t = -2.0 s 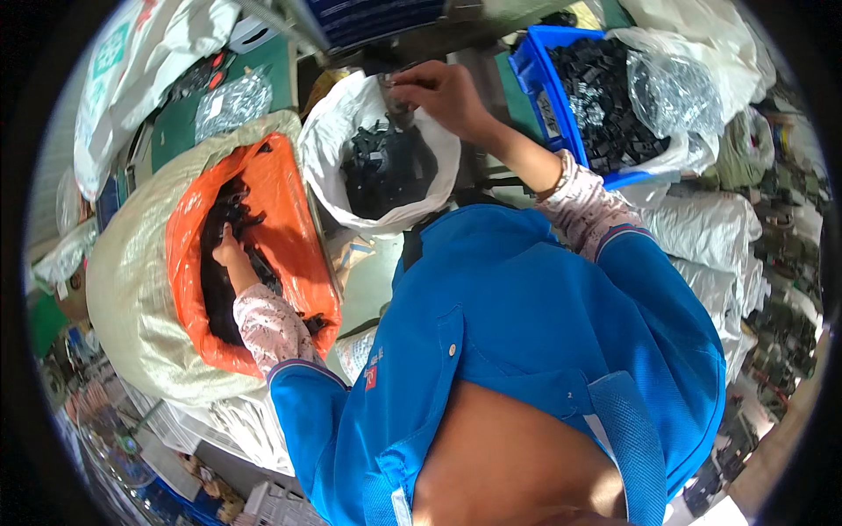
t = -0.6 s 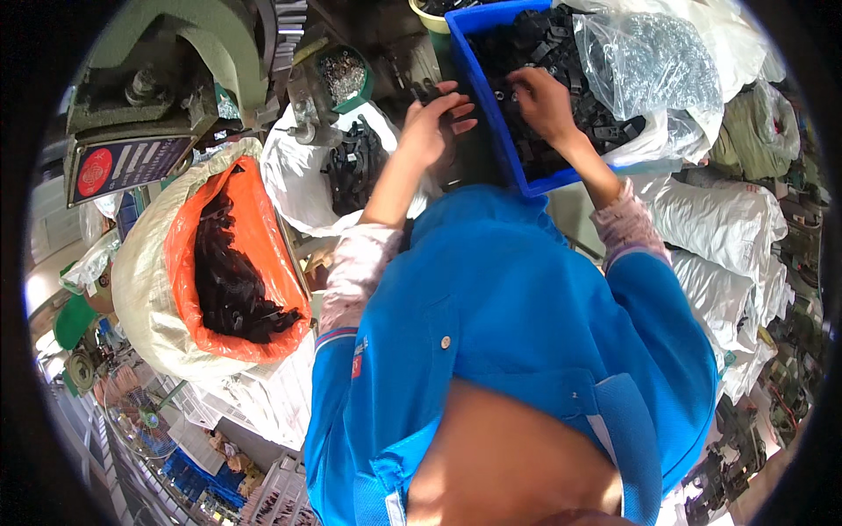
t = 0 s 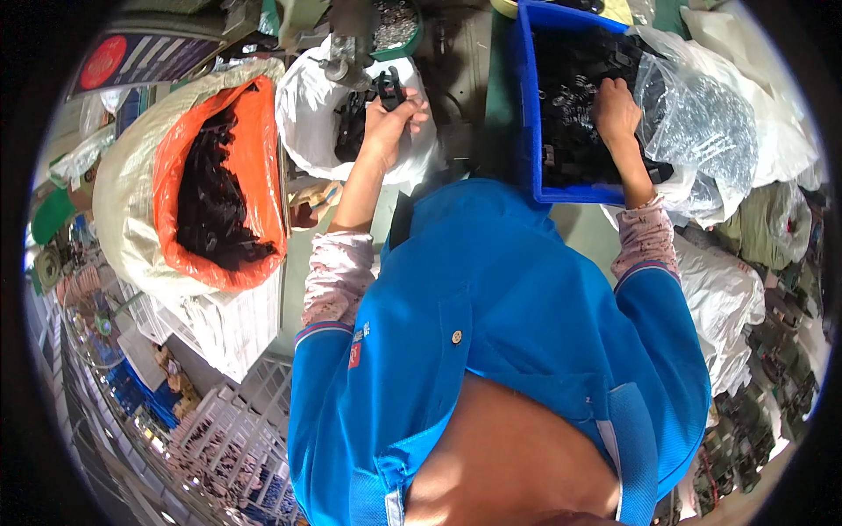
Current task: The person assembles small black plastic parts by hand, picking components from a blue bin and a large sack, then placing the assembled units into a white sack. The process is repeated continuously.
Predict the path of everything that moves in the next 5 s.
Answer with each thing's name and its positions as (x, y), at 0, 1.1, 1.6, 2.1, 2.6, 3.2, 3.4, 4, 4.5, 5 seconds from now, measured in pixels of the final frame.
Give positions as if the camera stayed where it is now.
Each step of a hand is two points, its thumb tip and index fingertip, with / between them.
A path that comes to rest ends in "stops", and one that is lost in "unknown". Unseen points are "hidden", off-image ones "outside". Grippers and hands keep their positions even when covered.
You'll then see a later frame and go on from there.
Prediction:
curved black plastic lever: (389, 92) (364, 265) (402, 305) (402, 310) (398, 306) (358, 291) (356, 273) (357, 203) (332, 191) (334, 173)
small black plastic block: hidden hidden hidden (471, 162) (419, 248) (362, 271) (358, 249) (350, 163) (326, 151) (363, 134)
small metal spring: hidden hidden hidden hidden hidden hidden (407, 254) (361, 166) (336, 154) hidden
left hand: (417, 101)/(414, 94) (373, 270)/(370, 264) (404, 313)/(400, 303) (405, 311)/(403, 298) (407, 302)/(407, 302) (353, 272)/(361, 269) (352, 255)/(358, 251) (347, 171)/(351, 172) (323, 159)/(326, 158) (353, 157)/(356, 148)
right hand: (605, 96)/(606, 91) (449, 249)/(447, 252) (472, 219)/(468, 211) (474, 185)/(469, 167) (430, 261)/(420, 251) (451, 282)/(442, 274) (420, 258)/(415, 248) (376, 171)/(367, 161) (350, 158)/(346, 154) (361, 155)/(352, 112)

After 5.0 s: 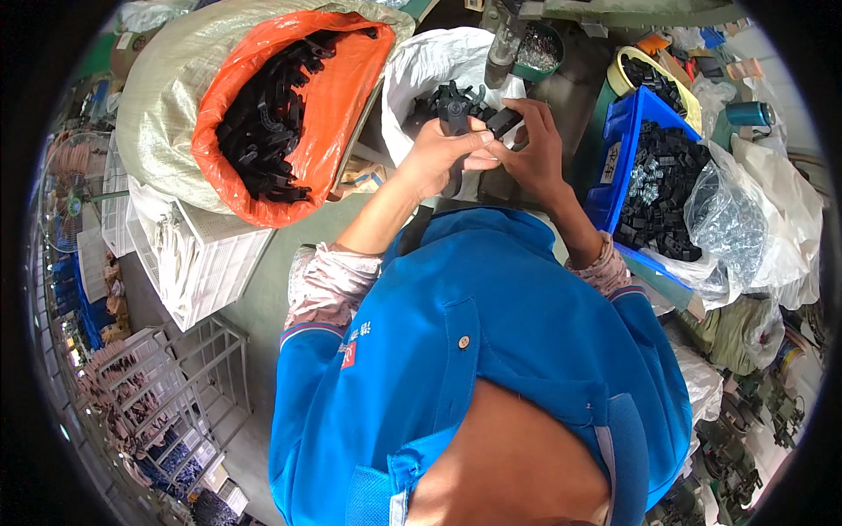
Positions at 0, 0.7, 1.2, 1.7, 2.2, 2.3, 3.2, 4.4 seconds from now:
curved black plastic lever: (455, 142) (447, 128) (456, 151) (475, 155) (483, 170) (485, 170) (517, 137) (526, 93)
small black plastic block: (503, 122) (502, 134) (521, 132) (542, 120) (535, 119) (532, 120) (540, 124) (539, 87)
small metal spring: hidden hidden (507, 132) (528, 124) (522, 128) (519, 129) hidden hidden
left hand: (487, 136)/(486, 131) (482, 133)/(479, 130) (473, 130)/(473, 127) (479, 131)/(492, 133) (499, 162)/(511, 138) (501, 162)/(513, 137) (535, 152)/(517, 120) (530, 109)/(512, 111)
right hand: (488, 140)/(505, 99) (517, 143)/(513, 128) (542, 133)/(532, 122) (563, 120)/(553, 107) (555, 115)/(546, 104) (550, 116)/(543, 107) (554, 133)/(550, 128) (621, 88)/(608, 69)

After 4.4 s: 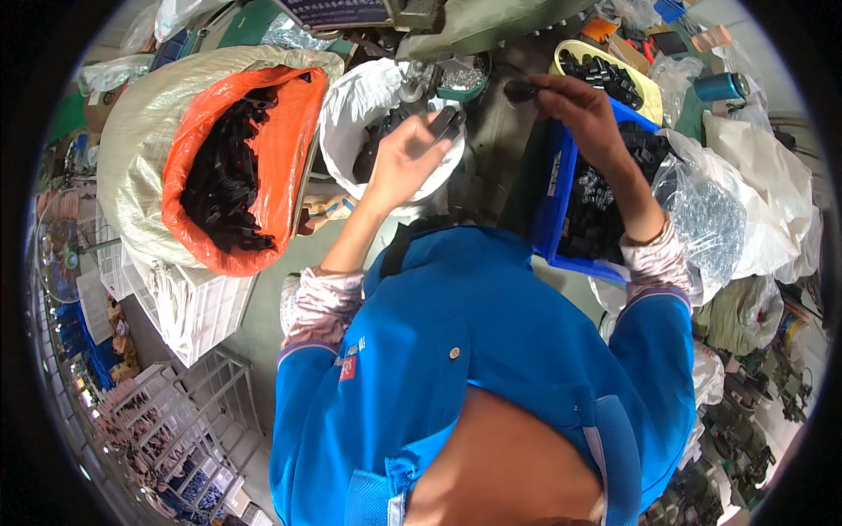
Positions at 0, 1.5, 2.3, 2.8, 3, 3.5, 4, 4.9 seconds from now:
curved black plastic lever: (439, 126) (405, 90) (398, 82) hidden hidden hidden hidden hidden
small black plastic block: (453, 117) (423, 83) (415, 74) hidden hidden hidden hidden hidden
black plastic cap: (520, 91) (444, 84) (434, 72) hidden hidden hidden hidden hidden
curved black plastic lever: hidden hidden hidden hidden hidden (311, 159) (438, 173) (519, 201)
left hand: (446, 143)/(427, 149) (402, 99)/(405, 81) (396, 98)/(393, 81) (237, 150)/(218, 150) (226, 162)/(212, 163) (302, 155)/(308, 133) (467, 155)/(456, 154) (541, 201)/(546, 191)
right hand: (544, 99)/(529, 79) (442, 90)/(442, 80) (496, 78)/(495, 68) (494, 66)/(500, 59) (464, 62)/(463, 62) (410, 65)/(406, 74) (589, 208)/(594, 199) (580, 179)/(579, 168)

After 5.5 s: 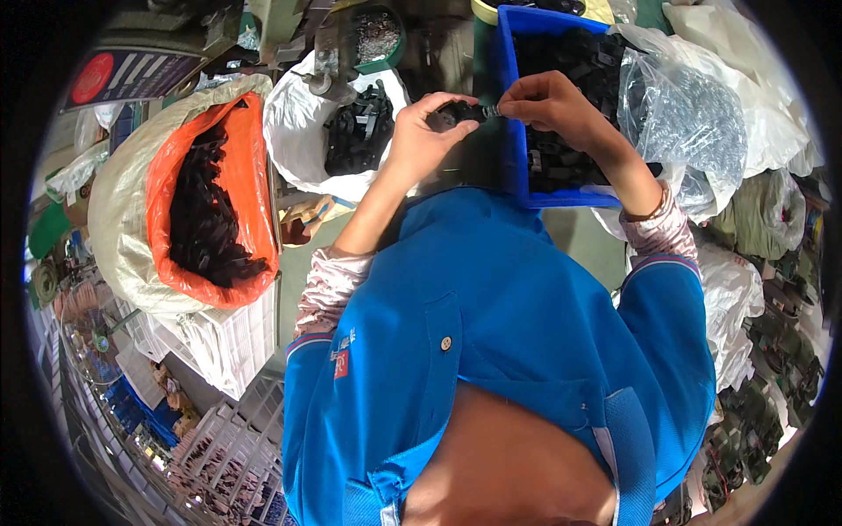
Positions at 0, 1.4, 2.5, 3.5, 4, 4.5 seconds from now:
curved black plastic lever: (445, 118) (360, 122) (415, 157) (430, 110) (426, 133) (378, 97)
small black plastic block: (471, 113) (414, 100) (434, 87) (439, 94) (436, 105) (387, 72)
small metal spring: (491, 112) (399, 108) (428, 104) hidden hidden hidden
left hand: (475, 127)/(473, 106) (391, 114)/(386, 109) (421, 145)/(424, 114) (438, 116)/(427, 113) (425, 124)/(413, 138) (388, 110)/(373, 124)
right hand: (505, 111)/(501, 113) (430, 96)/(417, 86) (446, 74)/(438, 68) (451, 90)/(438, 90) outside (473, 15)/(455, 6)

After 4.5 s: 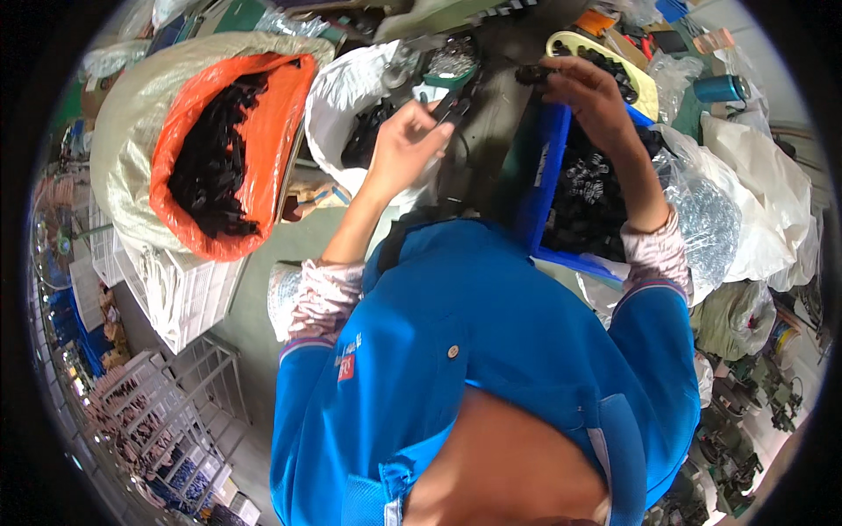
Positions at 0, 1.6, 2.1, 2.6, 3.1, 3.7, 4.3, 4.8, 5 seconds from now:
white woven sack: (368, 118) (368, 118) (368, 118) (368, 118) (368, 118) (368, 118) (386, 131) (378, 139) (382, 127)
curved black plastic lever: (443, 113) (386, 70) (375, 67) (387, 63) hidden hidden hidden hidden hidden
small black plastic block: (462, 95) (404, 64) (395, 63) (404, 56) hidden hidden hidden hidden hidden
black plastic cap: (531, 75) (432, 65) (416, 65) (420, 56) hidden hidden hidden hidden hidden
curved black plastic lever: hidden hidden hidden hidden (243, 145) (228, 153) (373, 110) (318, 219) (306, 165)
left hand: (448, 129)/(430, 136) (384, 79)/(398, 53) (371, 81)/(372, 69) (383, 81)/(380, 66) (250, 153)/(235, 142) (212, 149)/(217, 138) (378, 124)/(368, 111) (331, 217)/(323, 217) (315, 173)/(303, 168)
right hand: (555, 77)/(542, 62) (420, 71)/(421, 67) (473, 77)/(466, 59) (494, 73)/(493, 62) (446, 61)/(448, 54) (392, 63)/(399, 56) (424, 170)/(421, 163) (436, 165)/(449, 173) (424, 156)/(439, 173)

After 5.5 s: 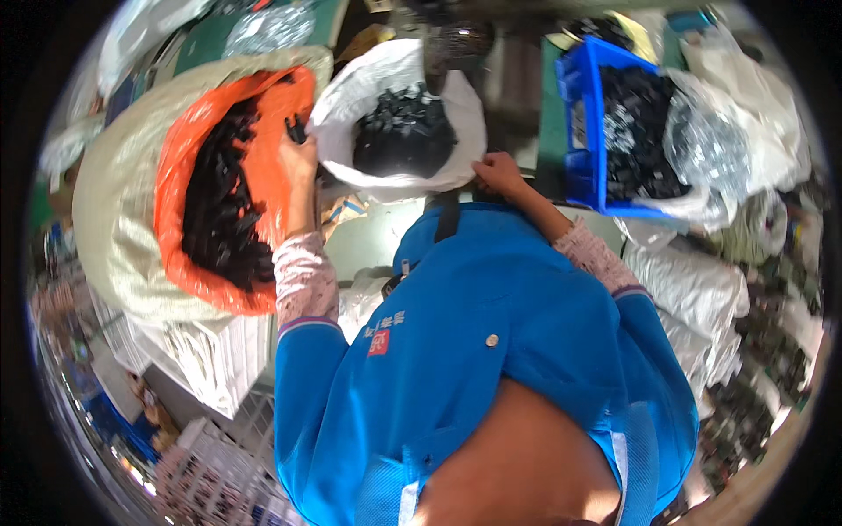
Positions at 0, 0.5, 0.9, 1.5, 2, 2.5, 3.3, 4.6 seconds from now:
curved black plastic lever: (296, 130) (409, 129) (546, 108) (588, 126) (618, 141) (593, 120) (597, 123) (589, 99)
small black plastic block: hidden hidden hidden hidden (626, 169) (613, 134) (613, 131) (617, 123)
small metal spring: hidden hidden hidden (643, 178) (638, 173) (641, 160) (632, 135) hidden
left hand: (309, 134)/(297, 128) (436, 126)/(424, 124) (565, 123)/(554, 116) (584, 170)/(584, 170) (625, 163)/(623, 144) (604, 129)/(610, 116) (610, 144)/(614, 127) (603, 121)/(600, 116)
right hand: (474, 166)/(477, 175) (619, 135)/(616, 133) (606, 112)/(606, 109) (649, 182)/(645, 179) (645, 178)/(638, 169) (648, 160)/(641, 154) (642, 140)/(634, 133) (629, 133)/(622, 120)

